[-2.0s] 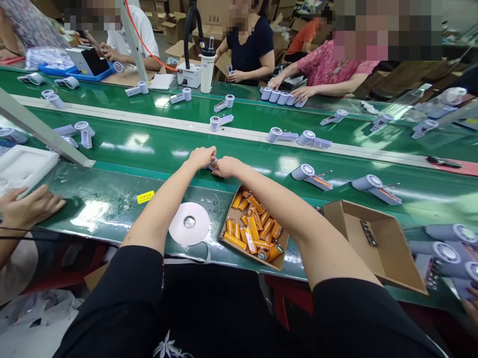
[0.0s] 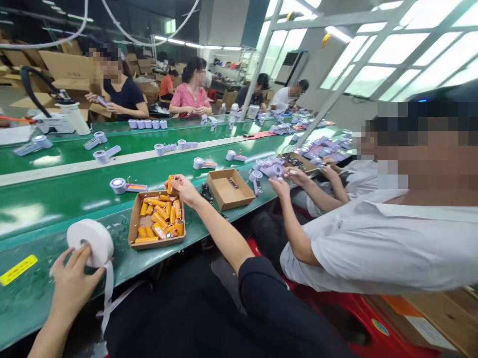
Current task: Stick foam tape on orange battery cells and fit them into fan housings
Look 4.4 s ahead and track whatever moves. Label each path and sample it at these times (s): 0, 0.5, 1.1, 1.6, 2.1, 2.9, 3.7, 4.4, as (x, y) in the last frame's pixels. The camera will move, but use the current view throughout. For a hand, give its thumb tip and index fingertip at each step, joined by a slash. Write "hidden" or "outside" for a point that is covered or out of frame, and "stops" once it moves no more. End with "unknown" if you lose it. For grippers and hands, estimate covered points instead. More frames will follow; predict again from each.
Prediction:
white foam tape roll: (90, 243) (112, 233) (91, 255) (94, 251) stops
orange battery cell: (171, 185) (151, 206) (154, 233) (148, 270) (150, 281) (144, 275) (141, 272) (152, 281)
left hand: (106, 260)/(96, 239) (114, 254)/(119, 237) (109, 277)/(105, 253) (148, 275)/(151, 276) (145, 273)/(146, 274) (140, 276)/(155, 274) (148, 279)/(151, 273) (158, 281)/(159, 285)
right hand: (166, 177)/(168, 182) (148, 206)/(154, 199) (144, 246)/(143, 232) (149, 283)/(143, 275) (148, 284)/(140, 281) (151, 254)/(154, 264) (143, 285)/(143, 269) (155, 263)/(156, 249)

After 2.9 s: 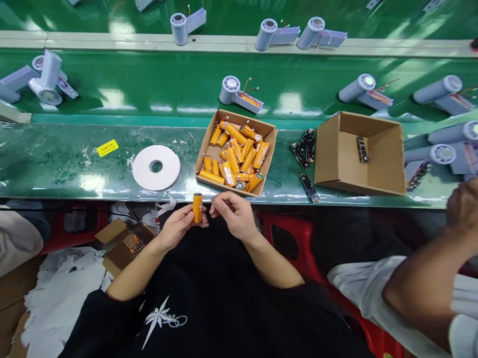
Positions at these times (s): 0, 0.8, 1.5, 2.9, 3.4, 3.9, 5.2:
white foam tape roll: (156, 167) (156, 167) (156, 167) (171, 183) (166, 175) stops
orange battery cell: (197, 209) (196, 208) (201, 215) (230, 169) (273, 148) (316, 91) hidden
lavender fan housing: (48, 80) (48, 80) (48, 80) (48, 80) (48, 80) (134, 22) (193, 77)
left hand: (194, 211)/(205, 210) (201, 218)/(202, 209) (209, 221)/(207, 221) (183, 209)/(183, 190) (125, 109)/(117, 102) (133, 80)/(132, 80) (202, 91)/(205, 90)
right hand: (213, 202)/(211, 208) (200, 231)/(199, 208) (216, 213)/(216, 193) (232, 167)/(225, 159) (279, 157)/(294, 144) (293, 121)/(302, 113) (201, 110)/(205, 105)

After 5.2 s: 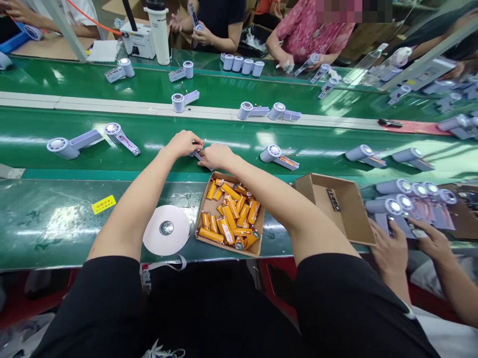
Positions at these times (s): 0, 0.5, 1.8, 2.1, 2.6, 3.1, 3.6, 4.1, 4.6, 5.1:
white foam tape roll: (166, 229) (165, 227) hidden (168, 238) (172, 234) (174, 233) (156, 263) (199, 242) (190, 242) (156, 226)
orange battery cell: hidden hidden (227, 206) (227, 260) (226, 254) (239, 249) (312, 256) (276, 256) (272, 252) (315, 221)
lavender fan housing: (197, 152) (221, 163) (221, 163) (221, 163) (221, 163) (221, 163) (221, 163) (221, 163) (221, 163) hidden
left hand: (199, 149)/(201, 147) (171, 220)/(178, 203) unknown
right hand: (199, 164)/(202, 159) (243, 202)/(242, 207) (218, 199)/(221, 191) (207, 244)/(208, 216) (215, 235)/(211, 206) (225, 225)/(227, 194) (272, 237)/(273, 211) (249, 237)/(259, 210) (249, 236)/(264, 217) (306, 215)/(320, 196)

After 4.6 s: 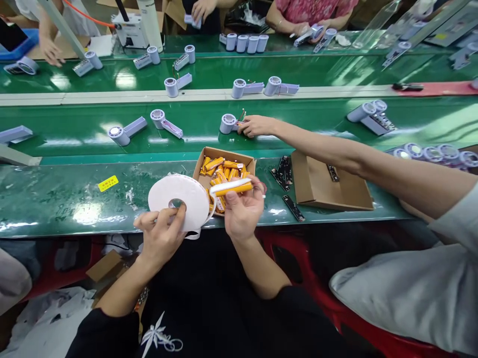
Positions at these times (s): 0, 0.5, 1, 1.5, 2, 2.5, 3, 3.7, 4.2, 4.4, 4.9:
white foam tape roll: (178, 203) (153, 199) (154, 196) (154, 196) (154, 196) (154, 196) (154, 196) (161, 200) (143, 193) (151, 195) (151, 196)
orange battery cell: (232, 187) (279, 166) (300, 193) (266, 120) (203, 118) (205, 127) (211, 123) (217, 119) stops
orange battery cell: hidden hidden hidden hidden hidden hidden hidden hidden hidden (209, 167) (224, 156)
lavender fan housing: (165, 122) (165, 122) (183, 118) (193, 123) (196, 127) (201, 126) (204, 119) (209, 113) stops
left hand: (183, 217)/(184, 206) (155, 227)/(159, 204) (177, 126)/(181, 124) (190, 129)/(188, 131) (197, 125)/(198, 123) (204, 125)/(203, 124) (198, 128)/(202, 124) (156, 214)/(157, 204) (150, 206)/(146, 198) (154, 207)/(153, 199) (155, 207)/(155, 201)
right hand: (227, 192)/(246, 179) (282, 170)/(298, 153) (293, 202)/(302, 192) (254, 146)/(263, 127) (204, 129)/(201, 117) (206, 133)/(204, 126) (212, 135)/(210, 134) (169, 248)/(172, 246) (203, 189)/(200, 185) (215, 169)/(213, 166) (224, 145)/(215, 144)

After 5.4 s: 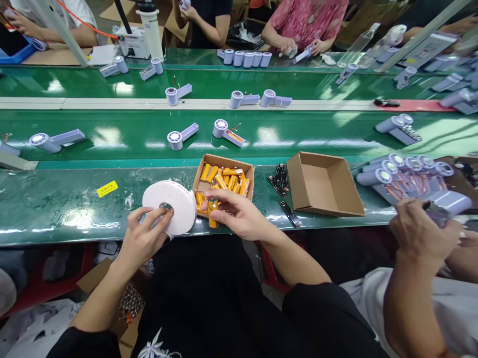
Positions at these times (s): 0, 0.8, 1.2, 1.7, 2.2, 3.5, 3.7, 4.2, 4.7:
white foam tape roll: (169, 207) (174, 212) (191, 229) (152, 208) (152, 208) (152, 208) (149, 211) (112, 217) (130, 216)
orange battery cell: (213, 213) (209, 214) (228, 190) (286, 175) (221, 130) (213, 137) (216, 141) (252, 138) (252, 138)
lavender fan housing: (181, 136) (181, 136) (181, 136) (181, 136) (205, 135) (206, 132) (206, 138) (243, 136) (243, 136)
left hand: (161, 223)/(176, 210) (160, 229)/(180, 216) (191, 246)/(195, 230) (198, 150)/(193, 143) (195, 147)/(195, 146) (185, 166)/(182, 160) (148, 230)/(151, 213) (118, 241)/(121, 225) (134, 234)/(135, 216)
right hand: (210, 212)/(199, 200) (205, 216)/(200, 197) (241, 182)/(244, 166) (287, 173)/(295, 164) (218, 132)/(219, 119) (215, 141)/(211, 136) (222, 146)/(218, 141) (149, 283)/(156, 282) (198, 184)/(208, 174)

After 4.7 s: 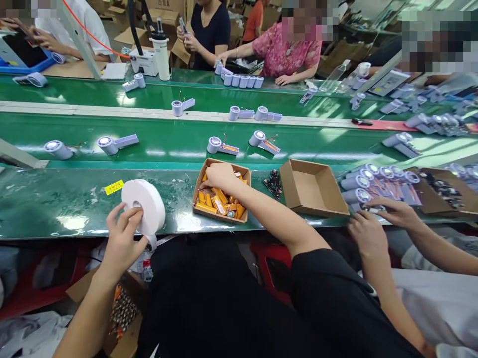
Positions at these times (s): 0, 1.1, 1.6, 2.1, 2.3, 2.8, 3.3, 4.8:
white foam tape roll: (143, 207) (179, 202) (166, 204) (156, 206) stops
orange battery cell: (205, 181) (215, 200) (235, 188) (198, 227) (200, 230) (206, 237) (252, 221) (205, 144)
lavender fan housing: (116, 144) (116, 144) (116, 144) (116, 144) (116, 144) (116, 144) (158, 142) (197, 139)
left hand: (142, 228)/(146, 208) (164, 220)/(188, 208) unknown
right hand: (201, 185)/(210, 177) (211, 211)/(207, 205) (234, 184)/(230, 178) (188, 236)/(192, 228) (192, 231)/(195, 226) (200, 246)/(199, 243) (247, 226)/(249, 208) (209, 153)/(201, 146)

